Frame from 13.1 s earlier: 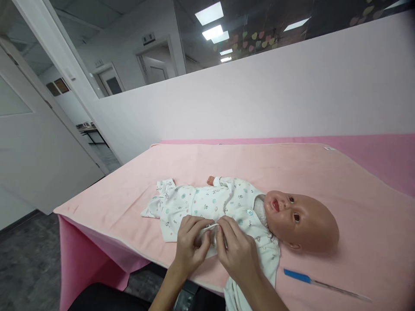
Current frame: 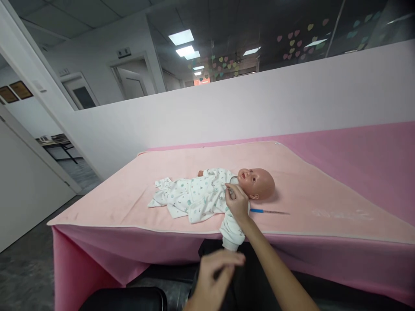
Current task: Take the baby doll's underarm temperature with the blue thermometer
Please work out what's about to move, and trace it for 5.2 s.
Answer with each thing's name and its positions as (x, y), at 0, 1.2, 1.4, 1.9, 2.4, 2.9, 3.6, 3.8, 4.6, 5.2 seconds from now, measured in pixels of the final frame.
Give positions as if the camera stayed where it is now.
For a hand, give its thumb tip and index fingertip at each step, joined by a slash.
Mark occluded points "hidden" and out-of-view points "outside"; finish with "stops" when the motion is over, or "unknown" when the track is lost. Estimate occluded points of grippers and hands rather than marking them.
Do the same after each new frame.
right hand: (229, 190)/(225, 186) (233, 189)/(230, 187) (233, 189)/(231, 187) (235, 190)/(233, 187) (235, 192)/(232, 187) (235, 194)/(233, 185) (236, 190)/(235, 186) (237, 190)/(236, 186) (221, 195)/(218, 192) (220, 193)/(220, 192)

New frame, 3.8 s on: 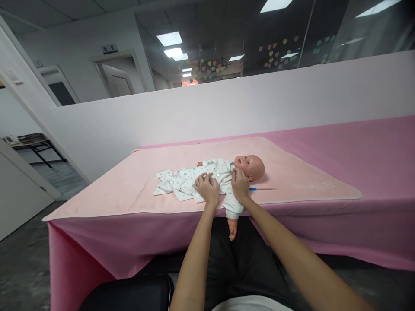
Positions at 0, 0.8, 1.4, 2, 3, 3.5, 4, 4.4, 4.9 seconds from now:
left hand: (211, 179)/(213, 174) (217, 177)/(218, 176) (216, 176)/(217, 179) (216, 178)/(218, 180) (214, 178)/(216, 180) (215, 178)/(216, 179) (208, 182)/(209, 180) stops
right hand: (235, 172)/(233, 169) (222, 177)/(219, 175) (220, 176)/(220, 176) (220, 175)/(220, 177) (218, 177)/(219, 178) (220, 175)/(221, 178) (222, 176)/(219, 171) (213, 183)/(209, 182) (214, 183)/(210, 181)

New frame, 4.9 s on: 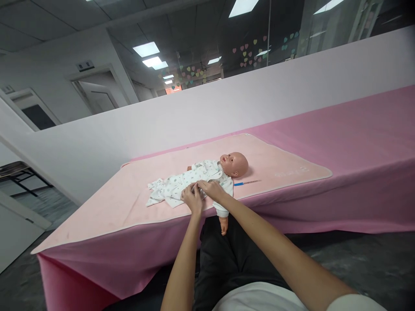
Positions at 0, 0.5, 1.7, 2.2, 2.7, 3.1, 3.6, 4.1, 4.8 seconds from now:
blue-tipped thermometer: (246, 182) (246, 182) (246, 182) (246, 182) (246, 182) (246, 175) (205, 159) hidden hidden
white patterned baby onesie: (192, 182) (192, 182) (192, 181) (198, 185) (199, 192) stops
left hand: (196, 185)/(197, 184) (195, 185)/(197, 185) (193, 186)/(194, 185) (190, 177)/(192, 172) (211, 167)/(210, 170) (197, 149)/(197, 151) (195, 147)/(196, 147) (200, 155)/(203, 152) (178, 160)/(183, 159)
right hand: (203, 186)/(199, 185) (203, 186)/(200, 185) (203, 185)/(199, 185) (251, 177)/(247, 176) (259, 181)/(257, 181) (260, 174)/(262, 173) (211, 159)/(208, 162) (206, 156)/(204, 153) (218, 163)/(216, 163)

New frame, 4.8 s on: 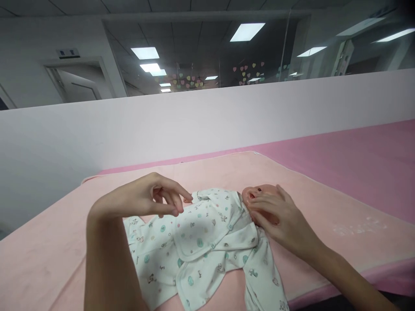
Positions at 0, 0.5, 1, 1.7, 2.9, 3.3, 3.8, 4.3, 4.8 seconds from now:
left hand: (182, 209)/(190, 200) (214, 192)/(212, 193) (211, 191)/(200, 201) (224, 189)/(218, 203) (231, 194)/(222, 200) (231, 197)/(223, 199) (231, 194)/(223, 194) (225, 197)/(213, 201) (220, 196)/(208, 206)
right hand: (256, 209)/(249, 208) (254, 182)/(249, 188) (260, 178)/(253, 184) (263, 179)/(252, 186) (263, 180)/(252, 186) (271, 170)/(258, 175) (264, 178)/(254, 183) (268, 174)/(257, 178) (266, 178)/(257, 182)

